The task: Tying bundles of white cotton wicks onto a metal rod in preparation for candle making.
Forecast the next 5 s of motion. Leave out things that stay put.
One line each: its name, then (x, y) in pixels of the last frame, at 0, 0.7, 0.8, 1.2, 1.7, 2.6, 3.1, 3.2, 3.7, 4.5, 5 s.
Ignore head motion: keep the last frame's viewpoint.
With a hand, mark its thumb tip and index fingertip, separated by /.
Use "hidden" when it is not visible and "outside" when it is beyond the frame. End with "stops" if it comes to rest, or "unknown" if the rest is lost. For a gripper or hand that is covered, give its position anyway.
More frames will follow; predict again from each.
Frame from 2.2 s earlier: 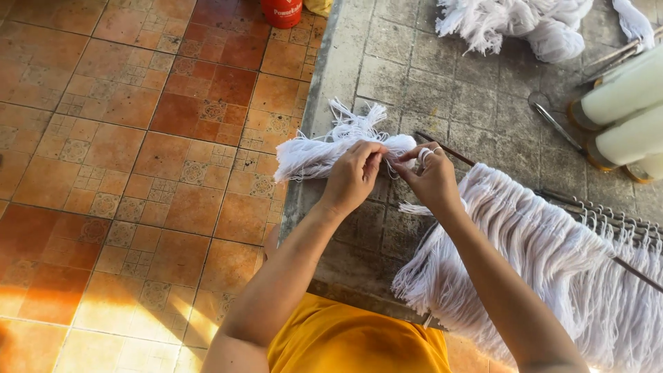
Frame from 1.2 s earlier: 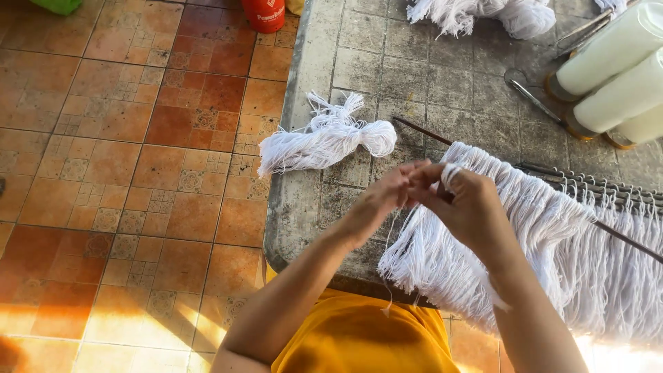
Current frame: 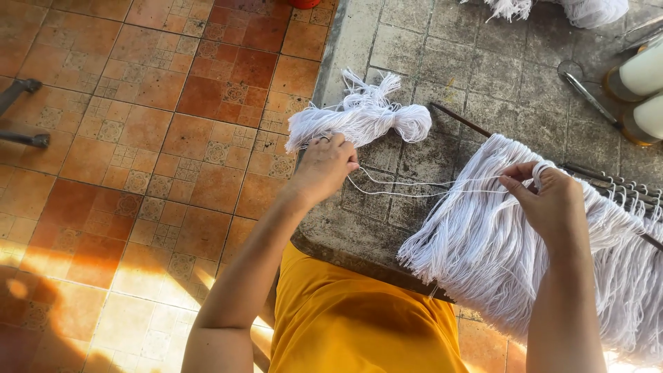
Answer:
small bunch of tied white wicks: (540, 174) (527, 173) (534, 178) (436, 192) (639, 200) (511, 213) (518, 195) (515, 202) (504, 198) (496, 195) (481, 198)
white cotton wick strand: (425, 188) (416, 184) (416, 185) (401, 189) (476, 169) (410, 211) (434, 201) (457, 203) (467, 201) (464, 198) (450, 208)
left hand: (357, 168)/(352, 165) (344, 163)/(338, 165) (347, 164)/(338, 166) (401, 186)/(390, 186) (373, 169)/(377, 173) (432, 209)/(434, 203) (463, 261)/(458, 252) (460, 227)/(456, 213) (460, 202)/(466, 199) (461, 202)/(462, 202) (432, 190)/(426, 192)
right hand: (502, 180)/(506, 180) (494, 177)/(491, 186) (512, 184)/(505, 197) (397, 204)/(397, 196) (583, 164)/(589, 177) (439, 218)/(442, 210) (466, 188)/(466, 185) (457, 191)/(462, 186) (468, 206)/(463, 208) (471, 193)/(461, 201) (468, 197)/(452, 209)

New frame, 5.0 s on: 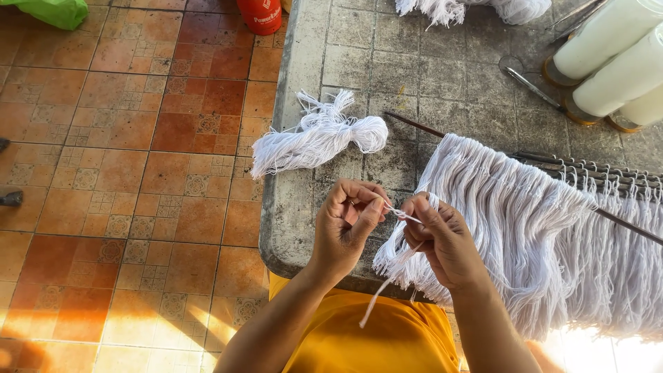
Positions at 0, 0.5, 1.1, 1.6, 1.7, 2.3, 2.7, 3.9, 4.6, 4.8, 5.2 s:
small bunch of tied white wicks: (431, 202) (431, 195) (426, 204) (426, 201) (427, 201) (450, 197) (404, 138) (426, 167) (515, 171) (514, 174) (515, 176)
white cotton wick strand: (402, 216) (395, 205) (398, 202) hidden hidden hidden hidden hidden hidden hidden hidden
white cotton wick strand: hidden hidden hidden hidden hidden hidden (365, 142) (397, 189) stops
left hand: (379, 202)/(375, 204) (389, 207)/(387, 194) (384, 195)/(380, 186) (409, 206)/(405, 203) (409, 210)/(402, 205) (374, 212)/(378, 229) (345, 146)/(350, 142) (385, 187)/(406, 181) (312, 191)/(313, 185) (326, 188)/(325, 177) (325, 180)/(327, 176)
right hand: (419, 202)/(407, 215) (399, 212)/(394, 206) (406, 219)/(396, 218) (446, 190)/(416, 179) (445, 179)/(423, 182) (532, 158)/(526, 181) (379, 147)/(381, 145) (391, 184)/(390, 171) (478, 172)/(486, 176) (477, 173)/(484, 177) (482, 179)/(486, 182)

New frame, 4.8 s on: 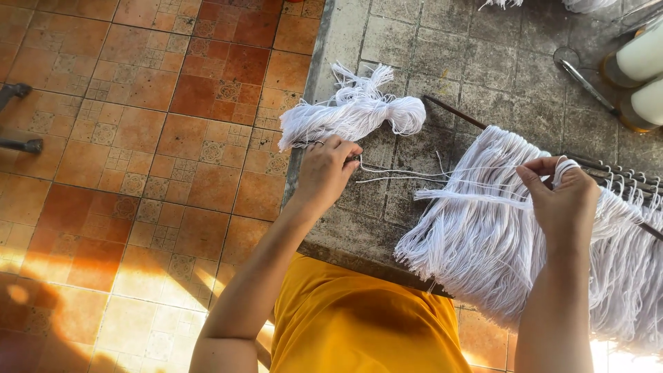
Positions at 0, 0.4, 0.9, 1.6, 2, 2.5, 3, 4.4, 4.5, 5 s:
small bunch of tied white wicks: (564, 171) (564, 174) (568, 177) (570, 181) (565, 178) (464, 194) (470, 199) outside (662, 231) (573, 201)
white cotton wick strand: (435, 175) (438, 174) (443, 176) (448, 171) (447, 172) (432, 190) (437, 193) (493, 180) (492, 178) (455, 193)
left hand: (357, 166)/(358, 154) (357, 157)/(360, 153) (366, 154)/(362, 154) (367, 149)/(364, 142) (378, 151)/(373, 148) (423, 190)/(411, 186) (437, 197)/(431, 187) (385, 166)/(385, 166) (380, 162)/(382, 162) (417, 166)/(414, 165)
right hand: (521, 167)/(529, 172) (526, 173)/(530, 176) (533, 176)/(535, 178) (537, 182)/(536, 183) (514, 174)/(525, 175) (419, 204)/(421, 197) (425, 205)/(424, 207) (615, 191)/(618, 211) (611, 192)/(616, 211) (533, 180)/(522, 189)

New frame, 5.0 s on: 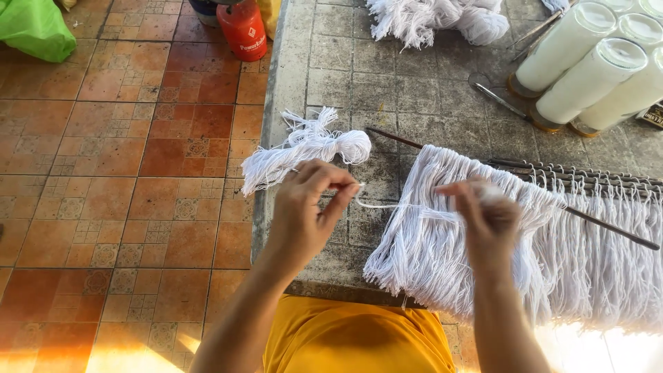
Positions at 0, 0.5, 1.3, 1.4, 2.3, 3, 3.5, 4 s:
small bunch of tied white wicks: (489, 197) (418, 200) (451, 201) (449, 199) (437, 206) (431, 209) (432, 208) (438, 218)
white cotton wick strand: (388, 205) (379, 225) (377, 241) (380, 217) (407, 209) (390, 210) (394, 216) (389, 222)
left hand: (352, 188)/(350, 187) (381, 243)/(386, 245) (414, 268)/(411, 264) (417, 265)/(414, 261) (402, 211)/(402, 211) (375, 202)/(378, 208) (392, 225)/(391, 230) (381, 228)/(381, 229)
right hand: (456, 184)/(449, 194) (365, 214)/(363, 207) (412, 205)/(416, 207) (414, 205)/(419, 205) (413, 213)/(408, 216) (409, 212)/(402, 220) (406, 224)/(398, 226) (389, 228)/(397, 227)

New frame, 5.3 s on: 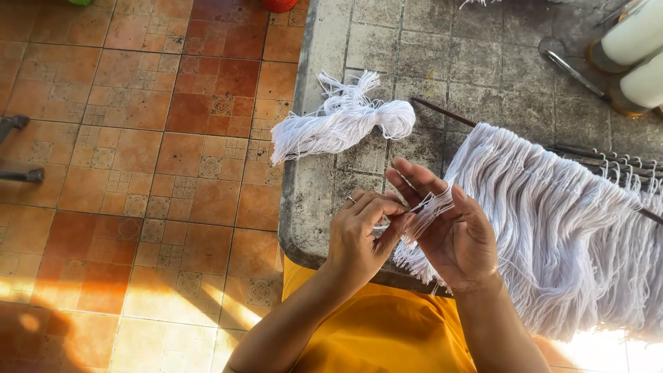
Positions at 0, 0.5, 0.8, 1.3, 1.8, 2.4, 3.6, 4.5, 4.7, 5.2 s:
knotted skein of white cotton wicks: (343, 124) (343, 124) (343, 124) (343, 124) (336, 122) (352, 157) (348, 135) stops
small bunch of tied white wicks: (431, 209) (460, 212) (479, 144) (425, 118) (487, 293) (482, 185) (545, 186) (432, 209) (425, 214) (430, 215)
white cotton wick strand: hidden hidden hidden (388, 125) (396, 183) (374, 235) (428, 200) (401, 206) stops
left hand: (412, 214)/(404, 217) (418, 226)/(425, 221) (379, 120)/(382, 121) (374, 122)/(381, 117) (368, 116)/(382, 108) (385, 170)/(393, 146) (331, 183)/(331, 182) (387, 203)/(383, 202) (399, 212)/(395, 210) (396, 207)/(396, 208)
right hand: (457, 187)/(415, 169) (514, 172)/(501, 185) (473, 134)/(463, 141) (397, 128)/(404, 124) (417, 182)/(410, 176) (443, 208)/(442, 201) (502, 176)/(512, 177) (395, 212)/(398, 214) (393, 219)/(396, 218) (400, 223)/(400, 217)

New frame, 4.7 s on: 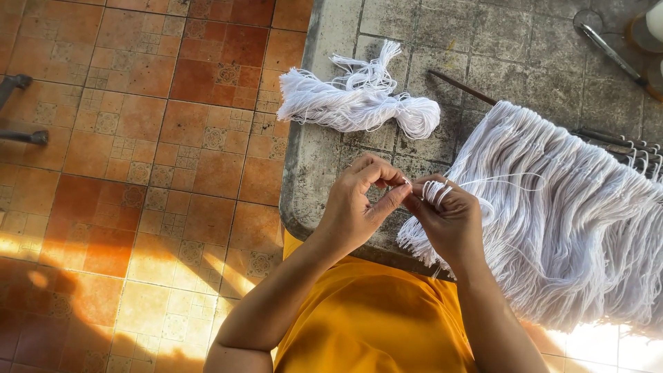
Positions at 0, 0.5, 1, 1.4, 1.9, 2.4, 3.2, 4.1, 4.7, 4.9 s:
small bunch of tied white wicks: (435, 193) (440, 194) (620, 172) (466, 174) (505, 215) (512, 194) (505, 195) (478, 192) (489, 197) (500, 183)
white cotton wick strand: (408, 183) (408, 187) (477, 155) (434, 179) (411, 208) (419, 197) (461, 196) (444, 195) (436, 190) (442, 198)
left hand: (409, 189)/(403, 187) (405, 184)/(405, 185) (383, 177)/(396, 178) (417, 177)/(422, 177) (442, 216)/(437, 214) (447, 221)/(451, 209) (452, 205)/(459, 200) (440, 187)/(438, 190) (420, 176)/(420, 188) (443, 195)/(440, 199)
right hand: (400, 196)/(403, 196) (407, 201)/(408, 195) (574, 133)/(582, 148) (433, 190)/(441, 171) (439, 223)/(442, 211) (459, 197)/(466, 198) (463, 204)/(468, 202) (455, 196)/(446, 202) (457, 197)/(453, 202) (492, 187)/(462, 187)

